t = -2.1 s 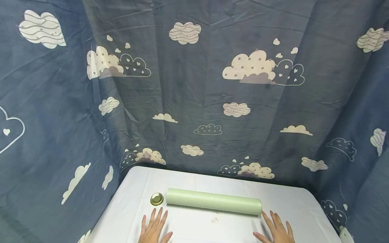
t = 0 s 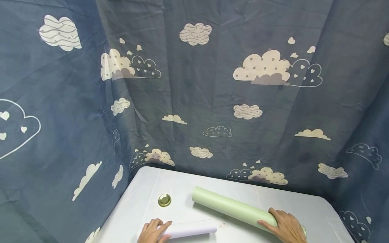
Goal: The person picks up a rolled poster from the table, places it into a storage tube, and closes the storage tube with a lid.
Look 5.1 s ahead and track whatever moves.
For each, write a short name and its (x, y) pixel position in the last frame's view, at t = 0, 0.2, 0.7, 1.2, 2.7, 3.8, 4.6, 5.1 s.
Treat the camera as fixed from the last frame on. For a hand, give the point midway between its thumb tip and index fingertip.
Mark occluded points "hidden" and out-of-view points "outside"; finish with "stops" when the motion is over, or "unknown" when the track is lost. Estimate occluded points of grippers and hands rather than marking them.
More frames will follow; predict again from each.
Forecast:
light green storage tube: (248, 213) (260, 217) (268, 223) (258, 220) (242, 224) (245, 223) (234, 223) (233, 224)
rolled white poster: (181, 229) (165, 217) (161, 201) (170, 204) (174, 213) (167, 209) (172, 212) hidden
left hand: (178, 225) (165, 214) (163, 200) (172, 200) (181, 205) (162, 200) (177, 206) (175, 209)
right hand: (268, 217) (282, 223) (293, 230) (282, 226) (267, 225) (269, 226) (259, 224) (258, 226)

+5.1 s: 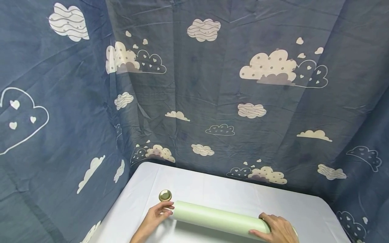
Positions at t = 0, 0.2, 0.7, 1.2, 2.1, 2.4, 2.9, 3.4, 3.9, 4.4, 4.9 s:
light green storage tube: (235, 221) (238, 224) (243, 225) (244, 225) (244, 225) (244, 226) (243, 224) (238, 220) (234, 218) stops
round gold lid: (165, 196) (165, 196) (165, 196) (166, 195) (165, 193) (163, 195) (162, 197) (169, 199) (172, 199) (174, 193) hidden
left hand: (177, 205) (170, 206) (165, 199) (175, 194) (174, 192) (172, 192) (166, 190) (170, 190) (174, 189) (181, 188) (185, 191)
right hand: (259, 224) (263, 227) (267, 229) (268, 230) (268, 230) (268, 231) (267, 229) (262, 225) (257, 222) stops

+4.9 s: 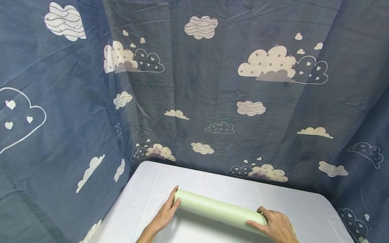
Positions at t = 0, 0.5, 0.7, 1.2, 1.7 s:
left hand: (185, 190) (185, 191) (185, 192) (188, 201) (195, 204)

